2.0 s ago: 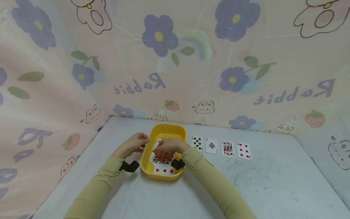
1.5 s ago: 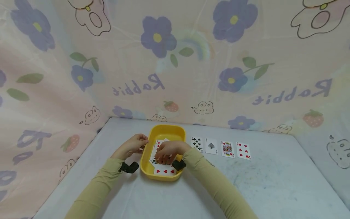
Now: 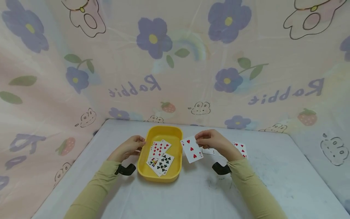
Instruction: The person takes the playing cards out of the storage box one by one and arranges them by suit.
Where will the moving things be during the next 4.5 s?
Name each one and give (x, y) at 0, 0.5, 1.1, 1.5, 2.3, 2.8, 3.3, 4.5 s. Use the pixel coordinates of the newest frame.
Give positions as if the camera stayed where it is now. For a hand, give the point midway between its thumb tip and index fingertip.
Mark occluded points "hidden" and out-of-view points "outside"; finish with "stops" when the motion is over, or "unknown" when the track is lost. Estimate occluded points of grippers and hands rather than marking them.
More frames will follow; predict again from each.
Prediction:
three of hearts card: (192, 149) (221, 157) (241, 168) (247, 171) stops
right hand: (197, 141) (228, 150) (249, 164) (255, 166) (259, 163) (218, 145) (176, 141) (161, 151)

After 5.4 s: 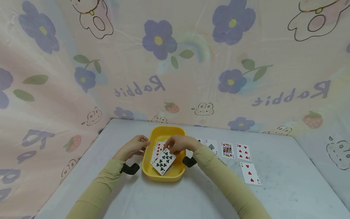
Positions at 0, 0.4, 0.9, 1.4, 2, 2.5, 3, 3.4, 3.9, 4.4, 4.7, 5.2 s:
ten of clubs card: (164, 162) (175, 147) (204, 147) (208, 159) (198, 164) stops
right hand: (168, 153) (186, 146) (215, 154) (217, 171) (206, 171) (205, 171) (207, 170) (190, 141) (170, 135) (172, 140) (171, 140) (168, 140)

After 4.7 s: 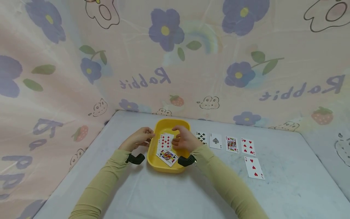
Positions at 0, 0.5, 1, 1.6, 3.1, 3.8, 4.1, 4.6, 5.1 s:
nine of diamonds card: (165, 142) (162, 141) (162, 142) (164, 139) (204, 131) (223, 133) (232, 140) (240, 154) (237, 163)
right hand: (176, 134) (173, 134) (166, 140) (170, 137) (214, 129) (234, 131) (243, 138) (250, 153) (245, 162)

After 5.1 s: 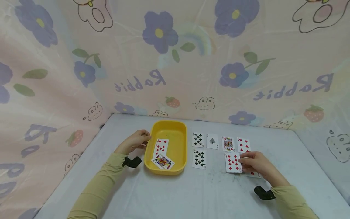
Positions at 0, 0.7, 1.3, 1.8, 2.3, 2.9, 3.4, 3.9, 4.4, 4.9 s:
ten of diamonds card: (160, 150) (160, 150) (160, 150) (160, 150) (160, 150) (158, 148) (158, 148) (159, 143) (162, 138) (167, 136)
right hand: (241, 161) (243, 160) (209, 137) (172, 135) (171, 140) (168, 140) (162, 142) (165, 141) (169, 133) (173, 132)

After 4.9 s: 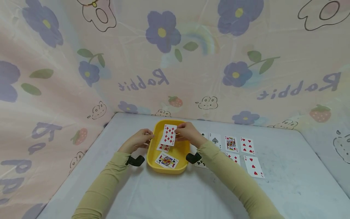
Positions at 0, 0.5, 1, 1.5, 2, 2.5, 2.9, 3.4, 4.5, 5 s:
ten of diamonds card: (169, 135) (177, 140) (210, 155) (235, 181) (241, 189) (240, 189) (237, 189) stops
right hand: (176, 131) (185, 135) (219, 151) (243, 175) (249, 184) (248, 184) (249, 183) (221, 149) (167, 147) (164, 153)

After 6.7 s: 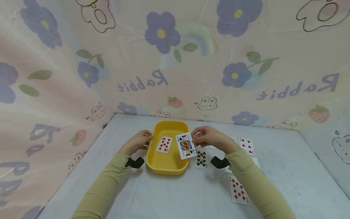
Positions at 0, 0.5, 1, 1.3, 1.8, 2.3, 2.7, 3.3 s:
jack of spades card: (186, 145) (211, 154) (216, 160) (217, 161) (217, 161) (216, 161) (216, 161) hidden
right hand: (193, 140) (219, 151) (225, 158) (226, 158) (226, 158) (227, 156) (222, 146) (176, 132)

